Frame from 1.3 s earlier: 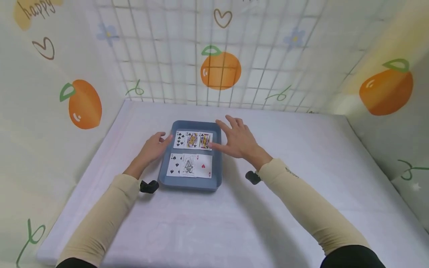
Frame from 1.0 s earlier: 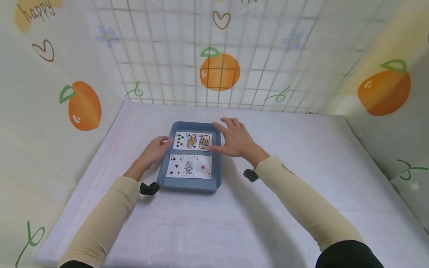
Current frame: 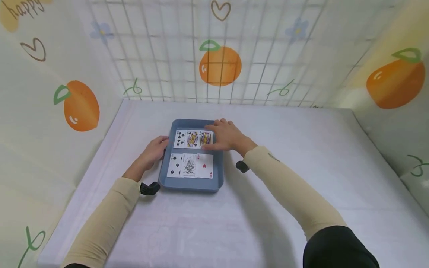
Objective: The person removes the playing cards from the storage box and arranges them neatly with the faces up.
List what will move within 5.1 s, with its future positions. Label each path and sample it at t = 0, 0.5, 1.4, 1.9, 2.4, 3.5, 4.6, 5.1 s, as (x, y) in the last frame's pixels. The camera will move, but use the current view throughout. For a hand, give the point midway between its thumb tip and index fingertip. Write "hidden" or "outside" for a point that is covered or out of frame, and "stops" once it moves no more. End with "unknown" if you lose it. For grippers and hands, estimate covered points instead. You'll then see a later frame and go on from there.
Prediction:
king of spades card: (206, 139) (206, 139) (205, 138) (206, 139) (206, 139) (214, 132) (233, 133) (234, 139)
right hand: (218, 138) (214, 138) (212, 139) (212, 139) (213, 140) (223, 133) (241, 135) (241, 140)

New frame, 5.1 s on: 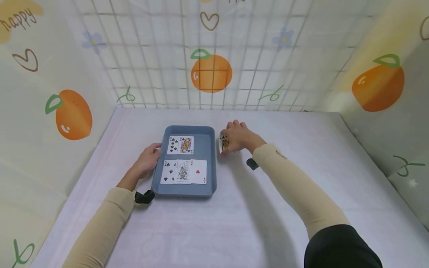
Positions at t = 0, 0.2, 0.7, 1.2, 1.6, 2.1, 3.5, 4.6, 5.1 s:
king of spades card: (226, 143) (225, 144) (223, 146) (224, 147) (224, 148) (225, 148) (222, 151) stops
right hand: (234, 144) (233, 145) (231, 146) (232, 147) (232, 148) (232, 148) (222, 137) (206, 139) (201, 140)

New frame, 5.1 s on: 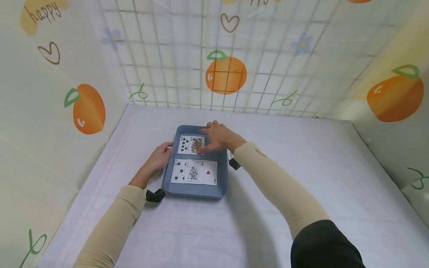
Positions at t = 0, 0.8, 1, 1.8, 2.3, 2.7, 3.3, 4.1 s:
right hand: (213, 141) (208, 142) (206, 143) (205, 144) (204, 144) (204, 144) (204, 144) (209, 142)

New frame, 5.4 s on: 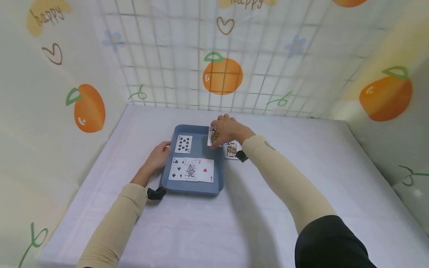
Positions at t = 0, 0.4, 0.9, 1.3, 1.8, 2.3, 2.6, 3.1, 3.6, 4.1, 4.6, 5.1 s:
queen of spades card: (214, 136) (222, 135) (233, 136) (236, 138) (241, 140) (248, 144) (251, 147) (252, 149) (254, 150) stops
right hand: (224, 136) (232, 137) (241, 138) (246, 140) (251, 142) (257, 146) (260, 148) (262, 150) (263, 151) (263, 151) (263, 151) (262, 147)

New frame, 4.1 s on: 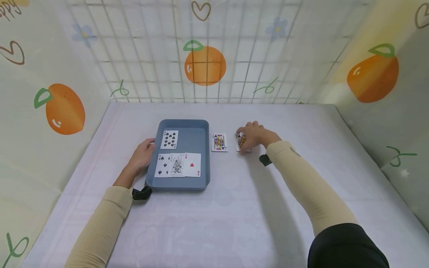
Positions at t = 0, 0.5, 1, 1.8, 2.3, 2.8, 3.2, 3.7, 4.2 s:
right hand: (251, 142) (251, 142) (249, 138) (241, 132) (236, 130) (228, 130) (222, 130) (217, 130) (211, 129)

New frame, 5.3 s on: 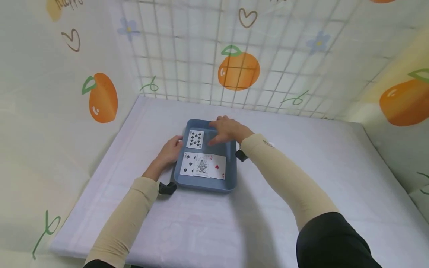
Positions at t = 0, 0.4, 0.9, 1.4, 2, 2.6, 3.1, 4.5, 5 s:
ten of spades card: (195, 139) (195, 139) (195, 139) (195, 139) (194, 138) (194, 138) (197, 138) (215, 137) (225, 137)
right hand: (222, 135) (216, 136) (210, 137) (206, 137) (204, 137) (203, 137) (206, 138) (225, 136) (234, 136)

